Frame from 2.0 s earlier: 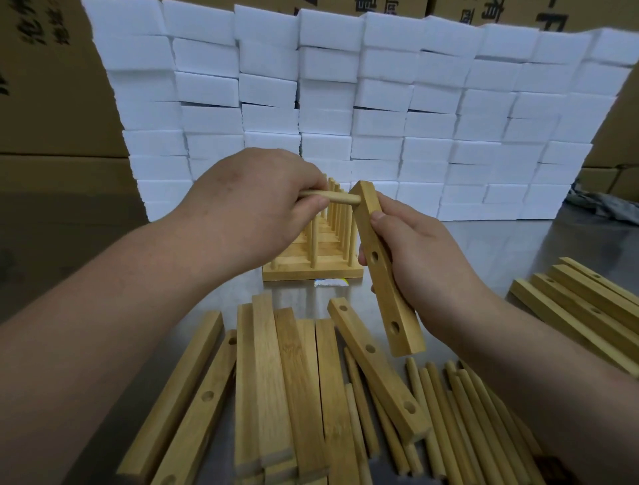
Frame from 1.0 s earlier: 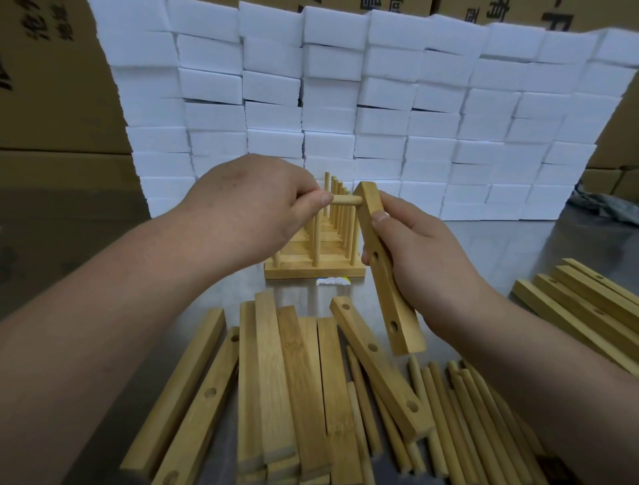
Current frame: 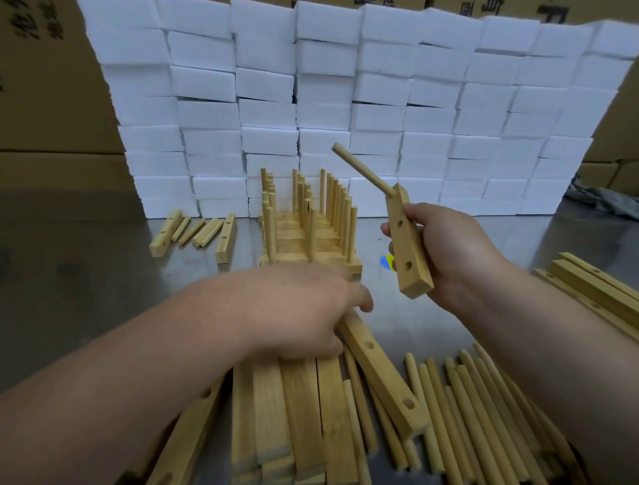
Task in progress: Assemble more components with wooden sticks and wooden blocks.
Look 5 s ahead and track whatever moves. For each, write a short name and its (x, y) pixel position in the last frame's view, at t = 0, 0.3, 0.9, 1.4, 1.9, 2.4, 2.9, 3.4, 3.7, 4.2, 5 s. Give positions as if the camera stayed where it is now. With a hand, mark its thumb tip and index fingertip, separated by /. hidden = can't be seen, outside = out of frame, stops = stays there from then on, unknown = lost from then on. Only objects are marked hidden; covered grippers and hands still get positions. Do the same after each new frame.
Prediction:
wooden block with three holes: (408, 241) (406, 242) (399, 247) (399, 248) (403, 247) (407, 245) (405, 245) (409, 239) (407, 239) (404, 246) (422, 236)
wooden block with five holes: (382, 372) (393, 386) (430, 345) stops
round wooden stick: (363, 170) (359, 172) (346, 178) (345, 182) (349, 182) (353, 179) (340, 176) (345, 164) (335, 172) (335, 181) (377, 163)
round wooden stick: (361, 403) (361, 403) (373, 425) (385, 411) (381, 407) (381, 334) (361, 216) (363, 216) (362, 218) (370, 233) (378, 191)
left hand: (353, 336)/(384, 296) (371, 355)/(353, 344) (366, 400)/(384, 383) (368, 381)/(380, 373) (370, 381)/(371, 362) (375, 318)/(355, 308) (345, 202)/(362, 202) (357, 218)/(368, 219) (360, 218)/(363, 218) (363, 211)/(338, 238) (390, 352)/(359, 330)
right hand: (399, 210)/(384, 219) (396, 210)/(383, 218) (386, 213)/(370, 229) (384, 214)/(370, 227) (389, 214)/(375, 225) (393, 210)/(380, 221) (389, 209)/(371, 217) (392, 204)/(373, 228) (391, 204)/(372, 212) (388, 206)/(373, 193) (410, 204)/(392, 210)

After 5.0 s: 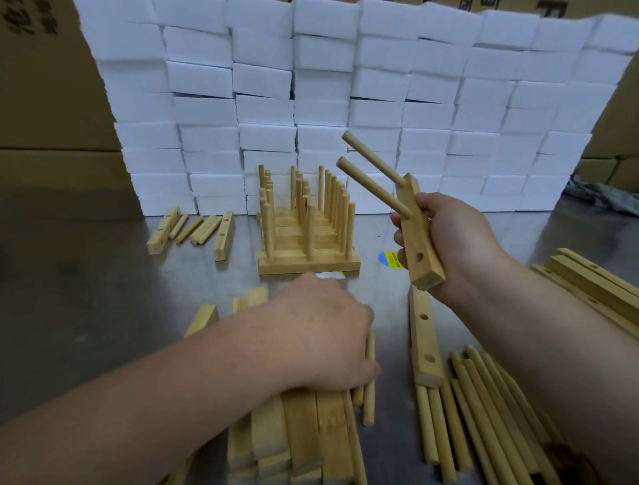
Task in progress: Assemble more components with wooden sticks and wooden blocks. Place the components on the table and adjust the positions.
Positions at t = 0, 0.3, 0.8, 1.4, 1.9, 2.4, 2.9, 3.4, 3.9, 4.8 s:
wooden block with three holes: (419, 232) (415, 234) (424, 228) (425, 226) (428, 223) (427, 213) (350, 232) (314, 280) (316, 274) (316, 275)
round wooden stick: (374, 159) (367, 162) (383, 152) (386, 146) (384, 143) (405, 127) (393, 168) (355, 242) stops
round wooden stick: (374, 187) (368, 191) (381, 181) (383, 175) (381, 177) (389, 162) (337, 183) (313, 241) (317, 239) (316, 246)
round wooden stick: (358, 395) (360, 402) (364, 284) (377, 213) (377, 225) (368, 209) (284, 199) (270, 241) stops
left hand: (387, 348)/(356, 326) (401, 355)/(391, 325) (375, 289)/(369, 294) (408, 214)/(405, 209) (411, 226)/(408, 232) (456, 250)/(417, 259) (300, 247)/(294, 249) (270, 279)/(269, 275) (273, 269)/(251, 276) unknown
right hand: (408, 200)/(389, 206) (404, 201)/(387, 210) (416, 197)/(395, 204) (421, 194)/(404, 202) (425, 186)/(408, 204) (431, 185)/(409, 198) (399, 204)/(391, 206) (361, 250)/(372, 261) (370, 237)/(373, 243) unknown

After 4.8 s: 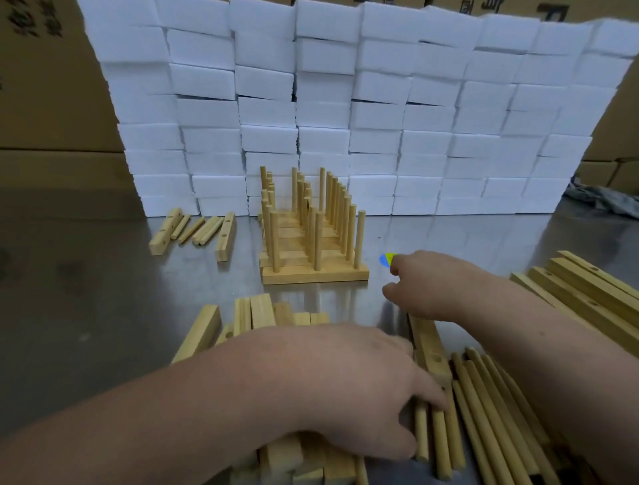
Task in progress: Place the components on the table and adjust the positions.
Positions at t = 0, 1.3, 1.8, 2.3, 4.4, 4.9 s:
wooden block with five holes: (430, 348) hidden (411, 260) (402, 283) (427, 259) (425, 261)
round wooden stick: (440, 440) hidden (345, 223) (347, 214) (365, 194) (361, 197)

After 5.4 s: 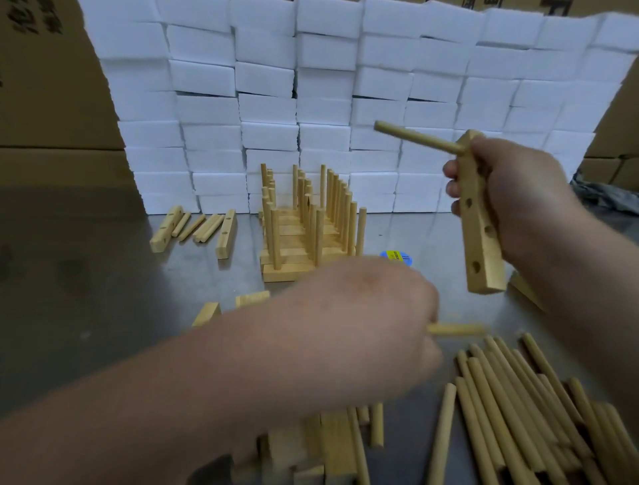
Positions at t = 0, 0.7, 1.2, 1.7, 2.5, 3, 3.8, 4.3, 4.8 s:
wooden block with five holes: (479, 213) (457, 224) (442, 237) (437, 247) (382, 180) (420, 187) (434, 164) (435, 164) (418, 164)
round wooden stick: (419, 138) (384, 143) (370, 159) (361, 176) (310, 150) (361, 128) (373, 95) (374, 94) (348, 96)
round wooden stick: (454, 330) (402, 216) (407, 229) (403, 241) (361, 196) (369, 172) (377, 148) (378, 146) (359, 157)
round wooden stick: (442, 433) (442, 433) (442, 433) (442, 433) (442, 433) (423, 328) (400, 209) (397, 214) (391, 225)
left hand: (427, 318)/(434, 314) (391, 211)/(404, 217) (396, 217)/(398, 224) (393, 227)/(391, 259) (348, 183)/(347, 204) unknown
right hand: (468, 141)/(453, 142) (439, 143)/(421, 151) (426, 156)/(404, 161) (418, 165)/(396, 175) (385, 179)/(365, 195) (417, 175)/(404, 186) (429, 150)/(406, 161) (429, 149)/(406, 159) (413, 153)/(387, 165)

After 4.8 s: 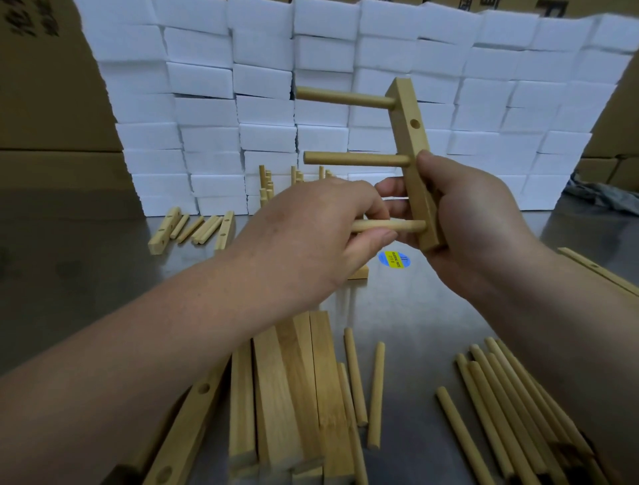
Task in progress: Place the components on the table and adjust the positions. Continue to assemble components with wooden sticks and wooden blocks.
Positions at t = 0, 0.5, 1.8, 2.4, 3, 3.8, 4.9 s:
wooden block with five holes: (415, 165) (415, 160) (343, 219) (316, 282) (318, 283) (320, 282) (308, 284)
round wooden stick: (344, 98) (345, 91) (406, 166) (356, 237) (358, 246) stops
round wooden stick: (356, 159) (353, 159) (352, 166) (311, 241) (314, 248) stops
round wooden stick: (388, 226) (402, 229) (295, 169) (265, 246) (264, 250) (270, 248) (269, 256)
left hand: (403, 226)/(393, 224) (399, 207)/(369, 249) (301, 222)/(295, 218) (269, 290)/(261, 287) (276, 286)/(259, 278) (282, 283)/(269, 266) (406, 388)/(404, 358)
right hand: (410, 154)/(384, 166) (407, 151)/(387, 162) (386, 214)/(378, 213) (362, 254)/(369, 271) (359, 253)/(369, 259) (356, 250)/(365, 260) (364, 295)/(360, 315)

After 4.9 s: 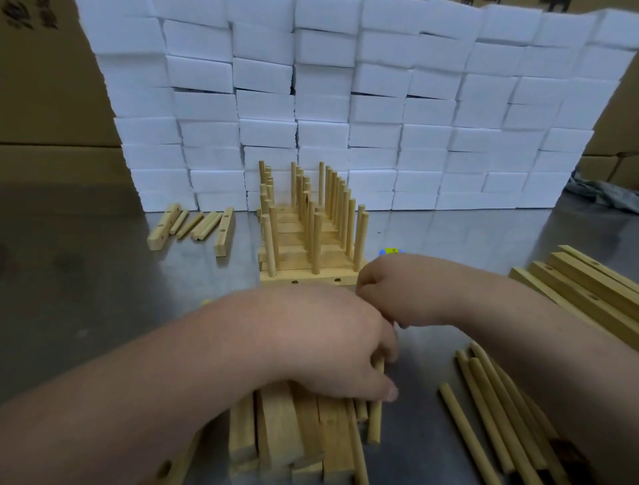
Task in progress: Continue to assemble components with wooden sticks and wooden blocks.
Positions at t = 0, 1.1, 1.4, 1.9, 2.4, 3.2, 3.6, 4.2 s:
wooden block with three holes: (281, 422) (281, 422) (281, 422) (276, 370) (314, 277) (379, 235) (391, 243) (394, 242)
round wooden stick: (376, 400) (301, 233) (311, 237) (311, 229) (315, 153) (299, 166) (311, 176) (315, 181)
left hand: (406, 384)/(404, 354) (292, 211)/(287, 228) (293, 208)/(293, 224) (294, 203)/(292, 221) (289, 134)/(298, 151) (287, 141)/(295, 157) (309, 165)/(313, 172) (324, 172)/(323, 164)
right hand: (364, 291)/(360, 311) (339, 279)/(340, 295) (284, 324)/(287, 300) (242, 378)/(250, 330) (328, 266)/(325, 284) (377, 220)/(322, 211) (360, 194)/(340, 210) (357, 198)/(330, 182)

